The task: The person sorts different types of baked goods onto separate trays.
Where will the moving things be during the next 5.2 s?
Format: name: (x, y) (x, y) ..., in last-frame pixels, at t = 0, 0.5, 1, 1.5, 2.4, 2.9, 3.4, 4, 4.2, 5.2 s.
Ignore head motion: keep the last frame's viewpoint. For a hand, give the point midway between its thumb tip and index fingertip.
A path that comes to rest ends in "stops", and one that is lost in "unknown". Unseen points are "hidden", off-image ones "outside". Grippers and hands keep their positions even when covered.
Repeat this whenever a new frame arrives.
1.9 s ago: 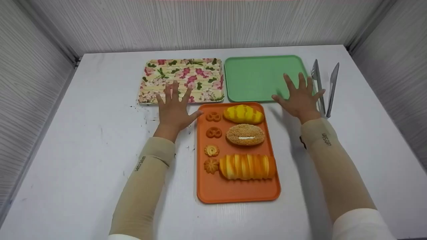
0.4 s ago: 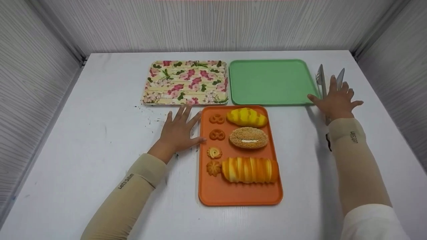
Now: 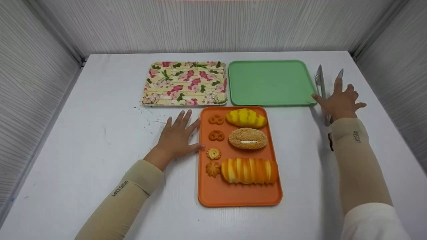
metal tongs: (329, 94) (329, 94) (327, 95) (327, 95) (333, 94) (334, 88) (319, 87) (286, 100) (280, 105) (271, 118)
right hand: (323, 82) (327, 84) (329, 86) (328, 89) (335, 89) (333, 83) (318, 82) (287, 100) (282, 106) (272, 118)

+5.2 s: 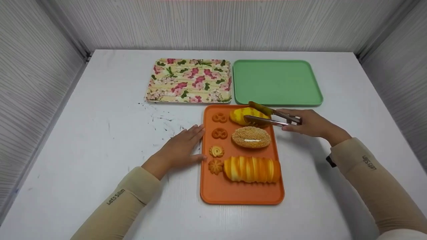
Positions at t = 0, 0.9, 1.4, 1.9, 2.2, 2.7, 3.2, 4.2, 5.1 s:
metal tongs: (275, 117) (284, 99) (295, 89) (307, 86) (313, 85) (314, 88) (322, 86) (285, 108) (282, 134)
small yellow bread roll: (250, 117) (258, 94) (272, 81) (289, 75) (296, 75) (299, 80) stops
right hand: (276, 117) (286, 100) (296, 91) (309, 87) (314, 86) (315, 88) (321, 85) (287, 109) (284, 133)

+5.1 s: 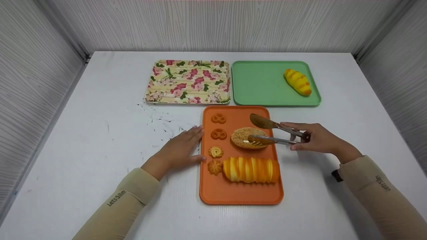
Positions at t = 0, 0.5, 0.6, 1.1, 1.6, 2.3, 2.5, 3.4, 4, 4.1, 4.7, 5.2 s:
metal tongs: (280, 134) (279, 138) (279, 138) (279, 131) (282, 109) (293, 91) (294, 90) (299, 89) (310, 86) (309, 88) (294, 115) (291, 140)
oval sesame bun: (250, 138) (250, 141) (250, 141) (251, 133) (256, 106) (272, 86) (274, 86) (280, 87) stops
right hand: (282, 134) (282, 138) (282, 138) (282, 131) (286, 111) (294, 93) (295, 92) (301, 90) (310, 87) (309, 90) (295, 117) (293, 141)

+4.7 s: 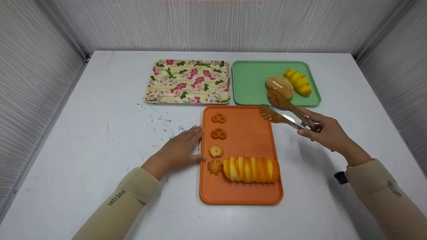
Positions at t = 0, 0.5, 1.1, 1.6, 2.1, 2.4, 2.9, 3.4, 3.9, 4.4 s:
metal tongs: (294, 115) (290, 140) (286, 160) (285, 164) (285, 161) (284, 150) (281, 121) (278, 99) (274, 91) (272, 91)
long striped orange loaf: (251, 169) (251, 169) (251, 169) (251, 169) (251, 169) (250, 156) (249, 119) (251, 95) (254, 85) (253, 86)
right hand: (295, 117) (293, 141) (293, 158) (290, 161) (290, 158) (290, 148) (285, 122) (280, 103) (276, 93) (275, 93)

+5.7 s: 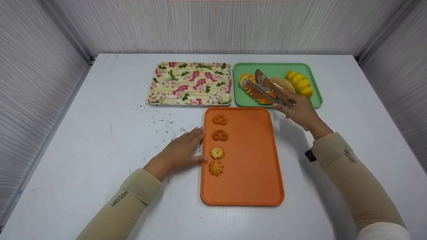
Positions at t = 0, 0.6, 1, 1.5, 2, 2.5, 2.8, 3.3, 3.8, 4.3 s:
metal tongs: (270, 91) (249, 111) (242, 117) (240, 117) (237, 116) (237, 115) (236, 109) (226, 99) (220, 98) (216, 97)
brown pretzel cookie: (220, 120) (220, 120) (220, 120) (220, 120) (219, 119) (218, 119) (216, 114) (207, 102) (201, 100) (199, 99)
right hand: (272, 94) (250, 110) (245, 116) (243, 116) (240, 115) (241, 113) (239, 109) (227, 99) (220, 97) (218, 95)

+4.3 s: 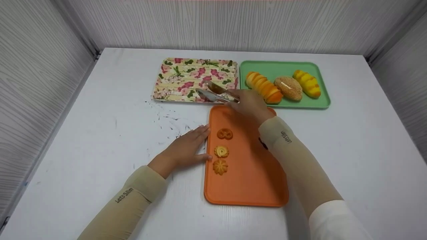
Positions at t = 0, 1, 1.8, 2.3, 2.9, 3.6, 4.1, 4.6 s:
metal tongs: (222, 95) (236, 95) (243, 120) (242, 129) (243, 131) (243, 116) (244, 99) (241, 93)
brown pretzel cookie: (225, 134) (225, 134) (225, 134) (225, 134) (225, 134) (223, 122) (225, 102) (226, 97)
right hand: (223, 93) (238, 96) (245, 118) (246, 127) (248, 129) (247, 115) (245, 99) (244, 94)

